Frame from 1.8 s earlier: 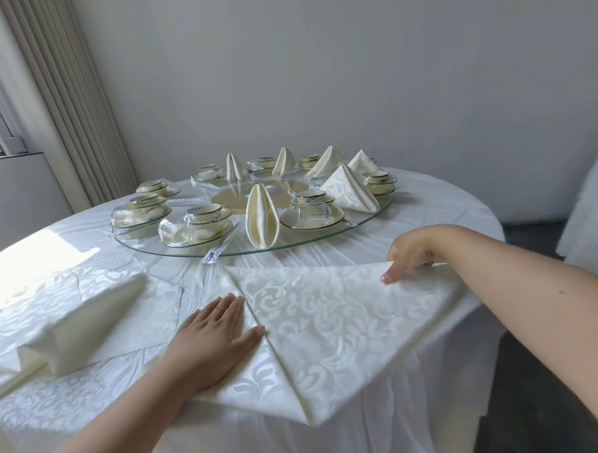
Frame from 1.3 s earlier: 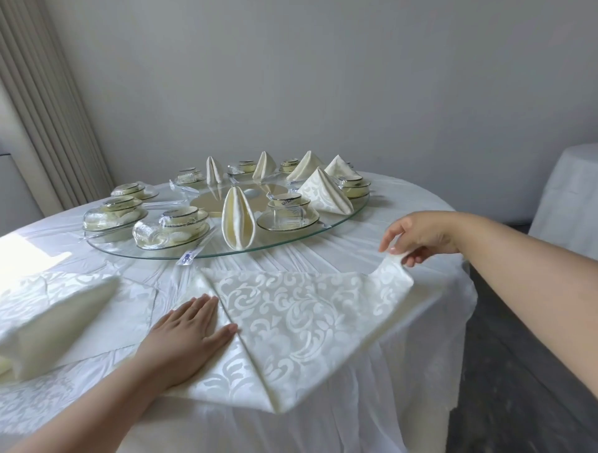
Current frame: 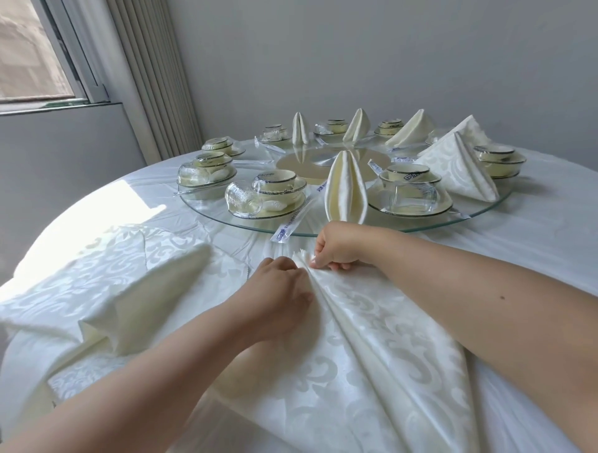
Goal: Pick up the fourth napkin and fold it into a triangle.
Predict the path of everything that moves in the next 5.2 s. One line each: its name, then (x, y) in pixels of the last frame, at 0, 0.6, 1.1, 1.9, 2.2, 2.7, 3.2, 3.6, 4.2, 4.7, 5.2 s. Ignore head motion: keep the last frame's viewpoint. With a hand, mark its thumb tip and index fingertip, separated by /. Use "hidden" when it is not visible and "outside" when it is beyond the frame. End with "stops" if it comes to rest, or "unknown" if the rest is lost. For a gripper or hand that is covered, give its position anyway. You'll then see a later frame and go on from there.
white damask napkin: (350, 360) (348, 369) (349, 352) (347, 358) (344, 278) (397, 257) (371, 387) (358, 357) (357, 362) (369, 363) (393, 361)
left hand: (312, 287)/(310, 276) (308, 285)/(301, 288) (307, 282)/(305, 272) (291, 305)/(262, 302) (285, 216)/(261, 220) (346, 264)/(284, 250) (321, 380)/(283, 392) (303, 327)/(281, 340) (316, 347)/(333, 346) (363, 360)/(352, 305) (367, 380)/(357, 306)
right hand: (308, 265)/(324, 267) (318, 294)/(321, 294) outside/(318, 449) (333, 288)/(346, 256) (350, 204)/(378, 202) (444, 250)/(486, 261) (411, 362)/(455, 367) (386, 316)/(417, 322) (365, 329)/(345, 301) (360, 329)/(343, 296) (310, 284)/(311, 277)

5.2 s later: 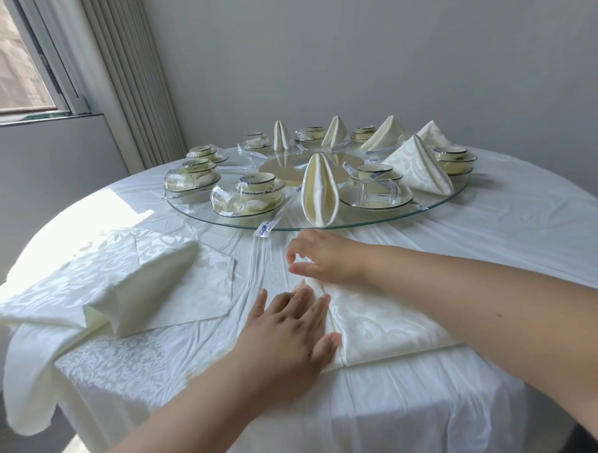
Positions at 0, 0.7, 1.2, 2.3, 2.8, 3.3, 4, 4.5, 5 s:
white damask napkin: (360, 327) (377, 321) (391, 332) (382, 352) (374, 298) (355, 285) (354, 285) (355, 288) (364, 283)
left hand: (334, 335)/(329, 284) (387, 355)/(345, 285) (392, 357)/(360, 297) outside/(382, 339) (355, 287)/(335, 331) (313, 254)/(309, 278) (307, 248)/(300, 264) (338, 275)/(333, 261) (362, 294)/(331, 255)
right hand: (290, 269)/(291, 264) (384, 259)/(389, 260) (384, 248)/(400, 247) (386, 322)/(350, 284) (425, 230)/(373, 276) (364, 271)/(381, 280) (368, 261)/(399, 268) (368, 266)/(399, 271) (398, 267)/(436, 272)

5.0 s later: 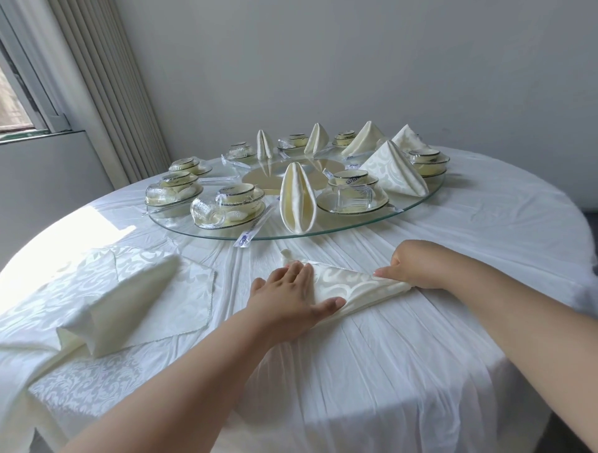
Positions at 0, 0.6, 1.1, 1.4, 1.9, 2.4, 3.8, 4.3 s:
white damask napkin: (341, 288) (329, 294) (336, 289) (321, 297) (320, 301) (320, 297) (334, 269) (305, 258)
left hand: (338, 299)/(309, 262) (343, 304)/(318, 255) (343, 303)/(308, 257) (344, 306)/(313, 253) (316, 280)/(300, 253) (305, 270)/(303, 240) (326, 245)/(308, 259) (281, 207)/(275, 230)
right hand: (374, 269)/(409, 272) (313, 265)/(309, 252) (364, 297)/(354, 264) (310, 272)/(301, 251) (331, 296)/(313, 269) (338, 303)/(318, 276) (337, 263)/(338, 269) (318, 236)/(340, 253)

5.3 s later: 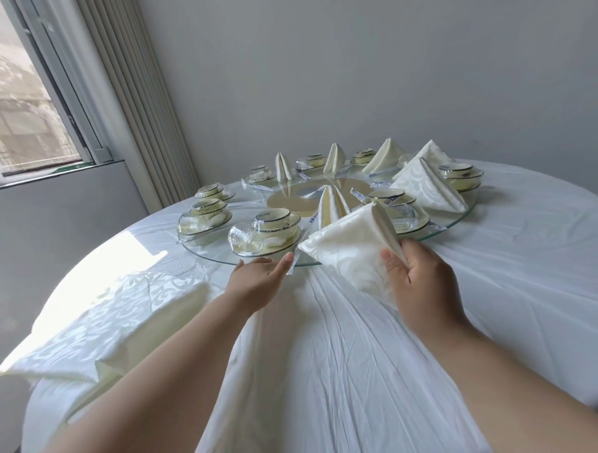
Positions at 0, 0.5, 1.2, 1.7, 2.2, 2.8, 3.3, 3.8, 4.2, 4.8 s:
white damask napkin: (357, 248) (373, 238) (339, 216) (315, 212) (311, 225) (309, 217) (321, 220) (318, 218) (315, 213) (317, 210)
left hand: (287, 255)/(288, 272) (335, 250)/(340, 258) (287, 247)/(285, 260) (299, 250)/(300, 266) (304, 253)/(313, 264) (307, 214)/(312, 215) (317, 231)/(320, 257) (317, 229)/(313, 228) (334, 225)/(321, 232) (331, 211)/(334, 232)
right hand: (386, 250)/(391, 264) (400, 242)/(403, 260) (361, 206)/(380, 227) (325, 208)/(331, 215) (315, 216)/(324, 222) (308, 230)/(330, 239) (323, 255)/(338, 250) (316, 258)/(336, 245) (324, 253)/(335, 246) (323, 257)/(332, 259)

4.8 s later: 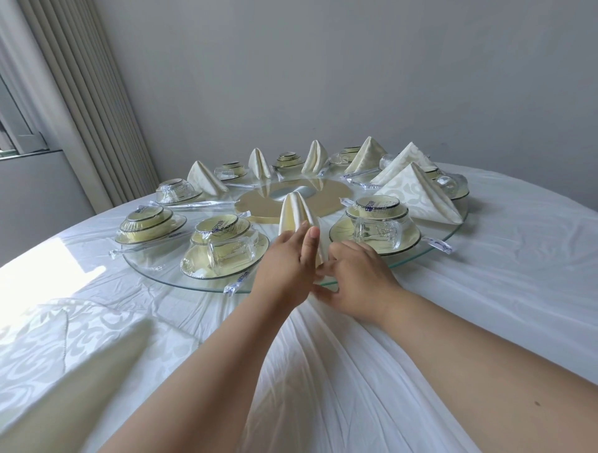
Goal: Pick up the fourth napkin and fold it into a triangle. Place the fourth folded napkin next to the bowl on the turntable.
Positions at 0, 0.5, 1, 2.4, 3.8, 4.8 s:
white damask napkin: (299, 224) (299, 236) (298, 237) (306, 236) (299, 265) (299, 265)
white damask napkin: (89, 364) (89, 364) (89, 364) (89, 364) outside (338, 436)
left hand: (316, 225)/(318, 249) (307, 245)/(291, 275) (305, 256)/(293, 281) (300, 236)/(286, 206) (205, 365)/(199, 392) (216, 390)/(210, 390)
right hand: (306, 285)/(316, 282) (321, 282)/(325, 288) (319, 283)/(324, 289) (337, 258)/(331, 255) (291, 299)/(282, 315) (475, 287)/(513, 284)

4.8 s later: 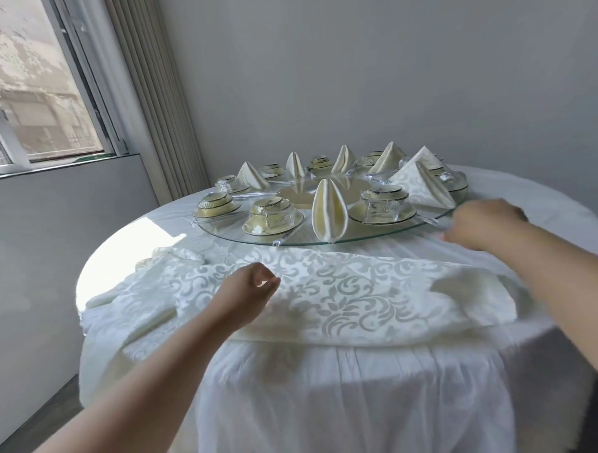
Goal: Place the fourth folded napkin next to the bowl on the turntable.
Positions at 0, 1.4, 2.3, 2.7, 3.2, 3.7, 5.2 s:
white damask napkin: (341, 297) (347, 335) (334, 337) (329, 338) (327, 333) (333, 327) (323, 374)
left hand: (276, 278)/(272, 280) (302, 318)/(294, 331) (282, 245)/(272, 253) (288, 262)/(289, 264) (286, 251)/(302, 236) (278, 242)/(287, 228) (219, 409)/(182, 423)
right hand: (435, 233)/(461, 233) (345, 256)/(359, 268) (320, 258)/(324, 258) (316, 252)/(323, 258) (299, 215)/(297, 247) (333, 207)/(341, 209) (283, 372)/(291, 334)

